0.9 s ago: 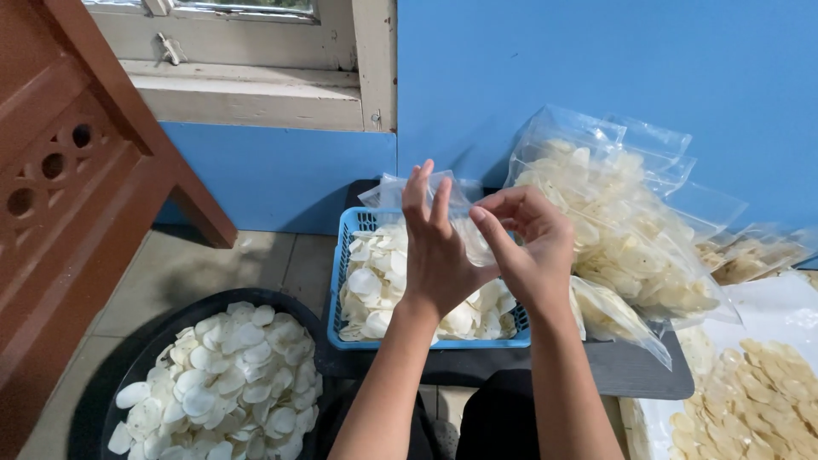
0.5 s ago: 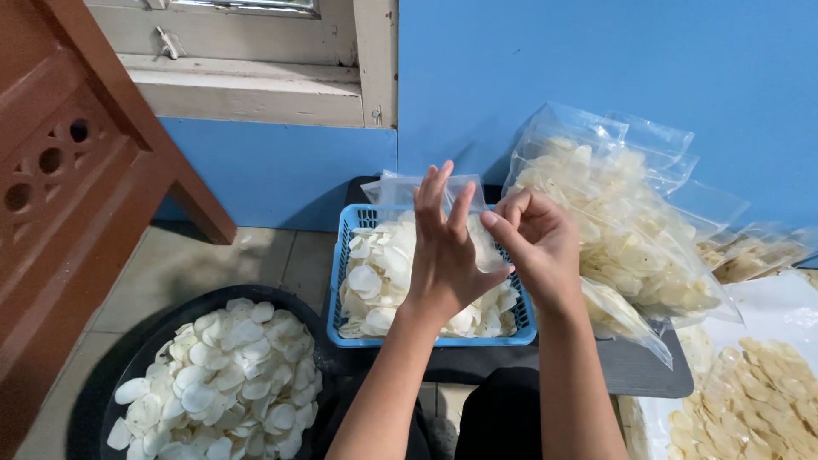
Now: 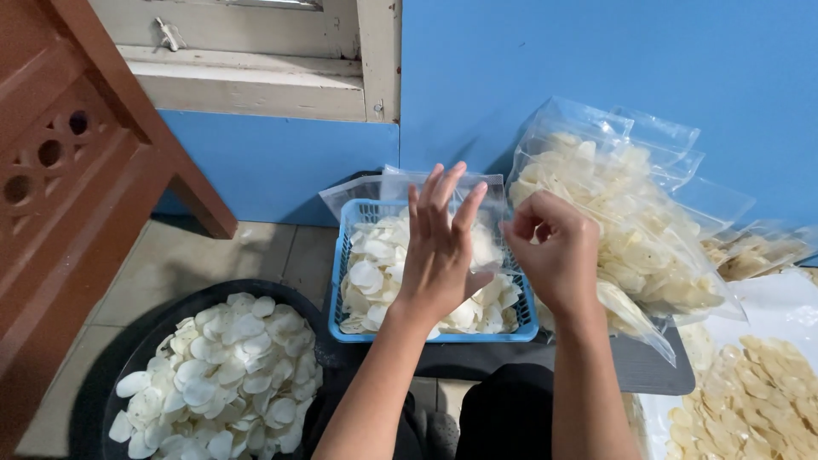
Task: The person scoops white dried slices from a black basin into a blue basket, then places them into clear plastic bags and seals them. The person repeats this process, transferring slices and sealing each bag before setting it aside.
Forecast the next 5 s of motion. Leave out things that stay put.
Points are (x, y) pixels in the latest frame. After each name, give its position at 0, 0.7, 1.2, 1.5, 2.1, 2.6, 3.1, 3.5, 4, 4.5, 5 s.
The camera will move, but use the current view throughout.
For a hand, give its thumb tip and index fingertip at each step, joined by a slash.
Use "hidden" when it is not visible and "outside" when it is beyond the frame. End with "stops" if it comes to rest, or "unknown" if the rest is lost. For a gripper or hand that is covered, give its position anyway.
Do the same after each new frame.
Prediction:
clear plastic zip bag: (441, 220) (466, 213) (486, 213) (486, 214) (488, 224) (438, 194) (408, 195) (396, 195) (404, 192) (451, 210) (439, 213)
white dried slice: hidden hidden hidden hidden hidden hidden hidden hidden (476, 190) (477, 185) (446, 235)
left hand: (453, 247)/(488, 181) (486, 267)/(549, 235) (544, 272)/(575, 265) (536, 278)/(580, 264) (519, 264)/(519, 198) (485, 236)/(398, 159) (458, 226)/(358, 172) (450, 216)/(349, 172) (463, 219)/(358, 169) (506, 256)/(429, 170) (488, 255)/(407, 169)
right hand: (505, 230)/(513, 230) (499, 275)/(484, 265) (460, 241)/(463, 200) (457, 234)/(454, 199) (496, 232)/(480, 236) (523, 212)/(516, 203) (467, 264)/(468, 254) (431, 285)/(442, 269) (485, 199)/(488, 189) (481, 184)/(487, 175) (468, 199)/(446, 183)

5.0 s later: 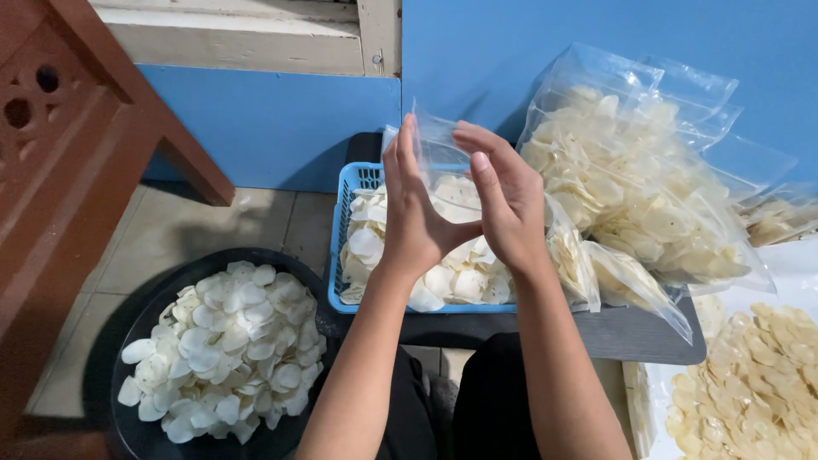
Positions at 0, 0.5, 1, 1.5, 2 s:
clear plastic zip bag: (446, 169) (424, 156) (414, 155) (456, 165) (389, 154)
white dried slice: (454, 194) (421, 192) hidden hidden hidden
white dried slice: hidden hidden (486, 192) (487, 142) (394, 191)
left hand: (499, 217)/(412, 118) (481, 194)/(374, 117) (474, 185)/(365, 122) (504, 208)/(413, 123) (448, 168)/(328, 123)
right hand: (479, 152)/(456, 134) (478, 199)/(478, 186) (483, 194)/(488, 187) (523, 135)/(512, 119) (465, 182)/(455, 177)

